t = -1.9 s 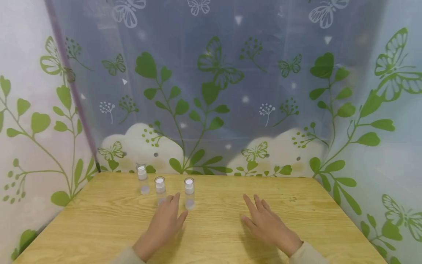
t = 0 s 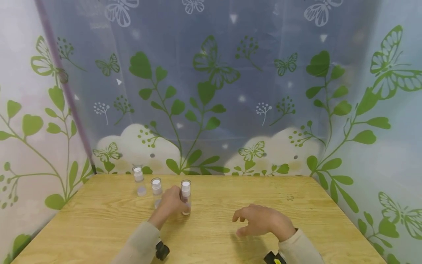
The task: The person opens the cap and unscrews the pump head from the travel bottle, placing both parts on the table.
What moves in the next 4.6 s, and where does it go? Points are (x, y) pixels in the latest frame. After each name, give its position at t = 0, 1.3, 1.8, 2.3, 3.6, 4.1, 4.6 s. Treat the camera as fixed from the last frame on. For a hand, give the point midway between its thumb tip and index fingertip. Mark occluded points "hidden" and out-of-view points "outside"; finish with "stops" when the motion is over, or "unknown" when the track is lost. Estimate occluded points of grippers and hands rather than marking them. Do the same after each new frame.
small clear travel bottle: (187, 204) (193, 228) (195, 231) (200, 239) (200, 242) stops
clear plastic cap: (186, 186) (206, 214) (209, 220) (215, 225) (217, 232) stops
white pump head: (186, 189) (203, 218) (206, 223) (211, 229) (213, 235) stops
left hand: (188, 202) (191, 232) (192, 237) (197, 243) (204, 243) stops
right hand: (235, 225) (232, 225) (223, 217) (215, 220) (213, 229) (214, 228) (211, 234)

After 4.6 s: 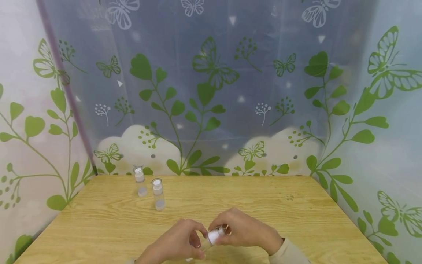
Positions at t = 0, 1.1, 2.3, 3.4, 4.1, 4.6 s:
clear plastic cap: (219, 232) (217, 231) (226, 222) (246, 212) (248, 210) (249, 206)
left hand: (208, 243) (204, 240) (199, 239) stops
right hand: (212, 233) (210, 231) (223, 219) (241, 211) (246, 207) (246, 203)

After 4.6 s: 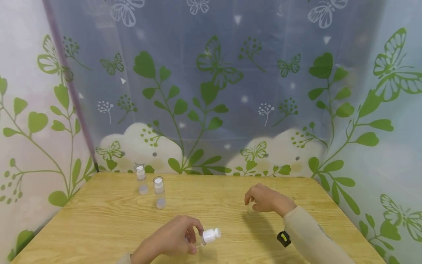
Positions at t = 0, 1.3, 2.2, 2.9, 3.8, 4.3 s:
clear plastic cap: (251, 207) (260, 196) (262, 198) (262, 199) hidden hidden
right hand: (248, 203) (255, 197) (258, 197) (255, 196) (241, 196) (233, 209)

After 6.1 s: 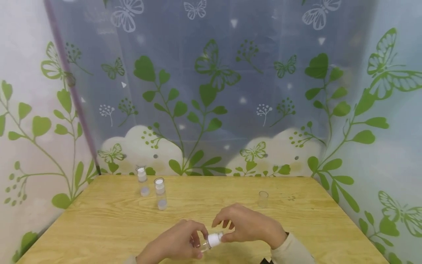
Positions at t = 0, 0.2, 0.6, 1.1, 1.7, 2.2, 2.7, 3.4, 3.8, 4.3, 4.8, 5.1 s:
right hand: (217, 228) (215, 230) (214, 232) (212, 234) (211, 234) (209, 232) (211, 231) (210, 224) (210, 226) (211, 229) (210, 230) (208, 226)

